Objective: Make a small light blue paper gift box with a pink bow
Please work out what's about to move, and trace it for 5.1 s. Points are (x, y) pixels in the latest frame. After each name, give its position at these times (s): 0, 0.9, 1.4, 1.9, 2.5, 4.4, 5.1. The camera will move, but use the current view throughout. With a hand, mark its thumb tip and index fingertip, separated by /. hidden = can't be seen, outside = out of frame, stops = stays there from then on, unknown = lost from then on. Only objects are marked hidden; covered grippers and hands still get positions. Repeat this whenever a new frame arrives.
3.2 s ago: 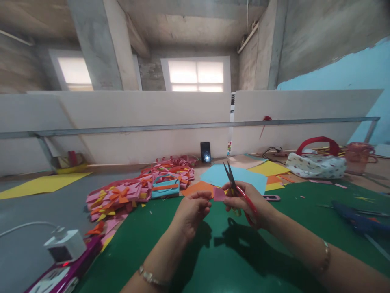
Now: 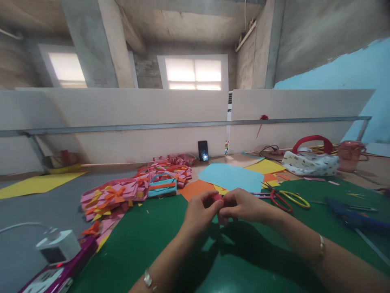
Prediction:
scissors with red and yellow handles: (277, 195) (277, 195) (277, 195) (277, 195) (277, 195) hidden (231, 194)
folded pink paper piece: (218, 199) (217, 206) (221, 200) (220, 204) (223, 208) (211, 194) (204, 190)
left hand: (224, 201)/(221, 195) (215, 202)/(213, 189) (219, 202)/(212, 187) (215, 216)/(217, 201) (220, 209)/(216, 199) (211, 195)/(208, 199) (203, 190)/(201, 193)
right hand: (220, 213)/(220, 219) (221, 197)/(222, 204) (222, 207)/(222, 212) (225, 207)/(216, 203) (223, 203)/(216, 204) unknown

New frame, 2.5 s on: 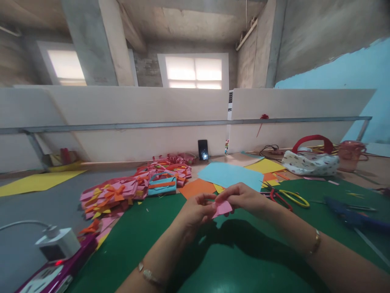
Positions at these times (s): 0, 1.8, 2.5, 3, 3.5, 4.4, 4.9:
scissors with red and yellow handles: (277, 195) hidden (231, 193) (226, 195) (225, 196) (226, 199) (223, 202)
folded pink paper piece: (223, 207) (211, 193) (204, 189) (205, 189) (206, 191) (209, 195) (210, 197)
left hand: (220, 208)/(216, 198) (211, 194)/(208, 198) (203, 189)/(201, 192) (205, 189)/(203, 194) (206, 190)/(204, 194) (208, 195)/(207, 197) (209, 198)/(209, 199)

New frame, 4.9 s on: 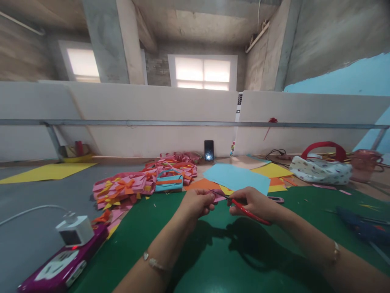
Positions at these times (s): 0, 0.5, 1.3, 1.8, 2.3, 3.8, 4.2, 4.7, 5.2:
scissors with red and yellow handles: (233, 202) (230, 203) (231, 206) (231, 206) (243, 191) (236, 189) (238, 186) (232, 198) (234, 190)
folded pink paper piece: (218, 197) (219, 199) (221, 201) (221, 201) (213, 191) (220, 199) (218, 196) (208, 187) (216, 194)
left hand: (217, 198)/(217, 199) (219, 202)/(218, 202) (220, 201)/(219, 203) (220, 202)/(219, 202) (214, 190)/(213, 193) (227, 202)/(224, 198) (223, 198)/(220, 195) (213, 190)/(210, 184) (223, 196)/(220, 192)
right hand: (230, 214)/(238, 214) (233, 215)/(226, 210) (225, 211)/(227, 217) (225, 209)/(227, 215) (242, 206)/(235, 201) (229, 201)/(227, 182) (229, 197)/(227, 186) (223, 207)/(223, 199) (225, 200)/(226, 187)

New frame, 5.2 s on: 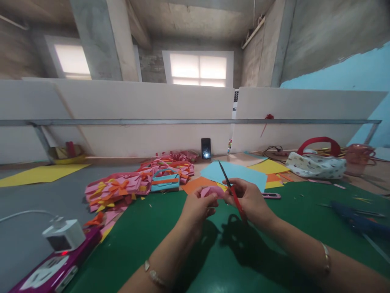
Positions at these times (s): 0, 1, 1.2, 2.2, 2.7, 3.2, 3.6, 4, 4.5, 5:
scissors with red and yellow handles: (231, 188) (229, 193) (229, 198) stops
folded pink paper piece: (212, 192) (202, 186) (203, 187) (204, 189) (204, 188) (205, 189) (208, 193) (211, 194) stops
left hand: (219, 194)/(217, 190) (209, 190)/(205, 184) (210, 191)/(206, 185) (212, 192)/(209, 188) (211, 191)/(209, 187) (210, 188)/(208, 189) (214, 195)/(216, 193) (216, 197)/(218, 194) (219, 196)/(220, 197) (222, 199)/(222, 197)
right hand: (222, 198)/(223, 185) (225, 205)/(225, 206) (224, 207)/(223, 209) (223, 209)/(223, 212) (224, 210)/(226, 212) (224, 209)/(226, 209) (222, 210)/(222, 211) (228, 211)/(223, 211) (229, 206)/(223, 205) (229, 205)/(223, 204)

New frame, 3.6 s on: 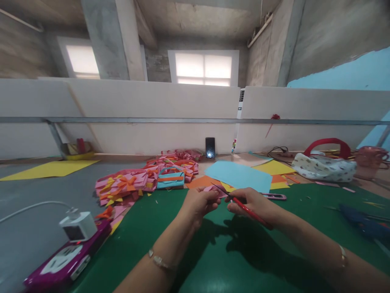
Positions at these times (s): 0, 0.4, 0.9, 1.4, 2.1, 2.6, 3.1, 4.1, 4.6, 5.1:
scissors with red and yellow handles: (233, 199) (233, 199) (233, 199) (233, 200) (235, 200) (238, 199) (240, 189) (233, 199) stops
folded pink paper piece: (214, 191) (216, 192) (214, 192) (216, 194) (216, 195) (213, 187) (222, 192) (216, 183) (218, 184) (219, 182)
left hand: (220, 193)/(221, 192) (222, 195)/(224, 193) (225, 195)/(225, 195) (227, 198)/(228, 196) (228, 198)/(229, 196) (221, 188)/(220, 188) unknown
right hand: (228, 209)/(227, 209) (233, 210)/(228, 209) (234, 205)/(228, 203) (235, 204)/(228, 202) (239, 202)/(234, 205) (241, 209)/(231, 203) (228, 195)/(227, 186) (226, 206)/(235, 214) (225, 204)/(235, 212) (226, 200)/(233, 211)

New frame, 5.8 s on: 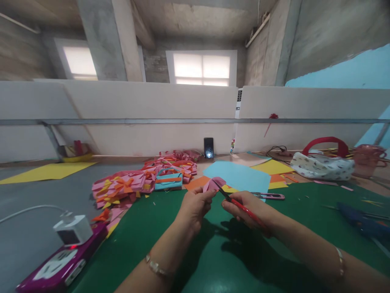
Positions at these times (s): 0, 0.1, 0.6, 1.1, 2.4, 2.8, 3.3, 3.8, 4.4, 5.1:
folded pink paper piece: (214, 184) (215, 184) (215, 184) (215, 184) (216, 184) (216, 184) (216, 185) (221, 187) (221, 188) (224, 186)
left hand: (218, 190)/(215, 191) (219, 191)/(216, 192) (219, 191)/(215, 191) (219, 191)/(215, 191) (219, 190)/(216, 192) (218, 191)/(216, 192) (220, 193)/(216, 194) (223, 196)/(219, 196) (224, 196)/(219, 197) (224, 189)/(221, 195)
right hand: (222, 205)/(232, 214) (222, 206)/(231, 214) (221, 206)/(232, 213) (221, 206)/(233, 214) (221, 206)/(235, 214) (220, 206)/(235, 214) (224, 208)/(236, 215) (230, 209)/(226, 212) stops

